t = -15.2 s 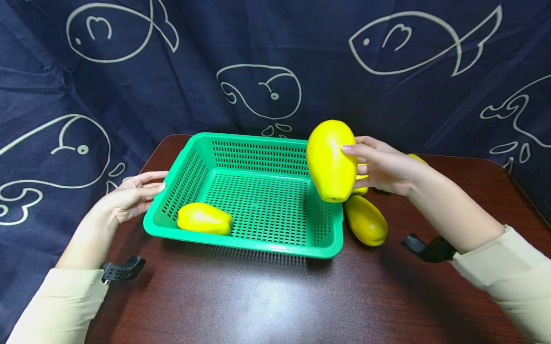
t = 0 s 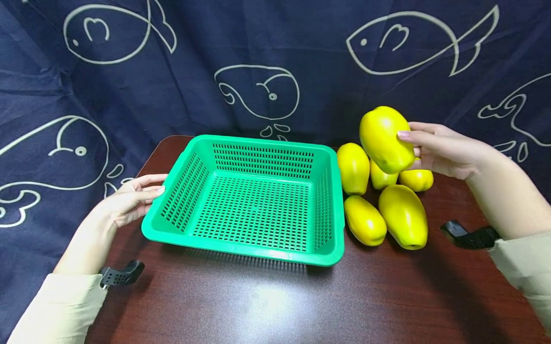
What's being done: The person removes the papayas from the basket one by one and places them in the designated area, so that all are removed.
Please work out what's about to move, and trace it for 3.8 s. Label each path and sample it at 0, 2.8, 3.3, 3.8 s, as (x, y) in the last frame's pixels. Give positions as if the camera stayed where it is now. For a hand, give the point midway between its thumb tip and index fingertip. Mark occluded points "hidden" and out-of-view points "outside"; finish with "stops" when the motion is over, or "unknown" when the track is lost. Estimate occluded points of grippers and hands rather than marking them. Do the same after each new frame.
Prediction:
yellow papaya: (386, 140) hidden (442, 215) hidden

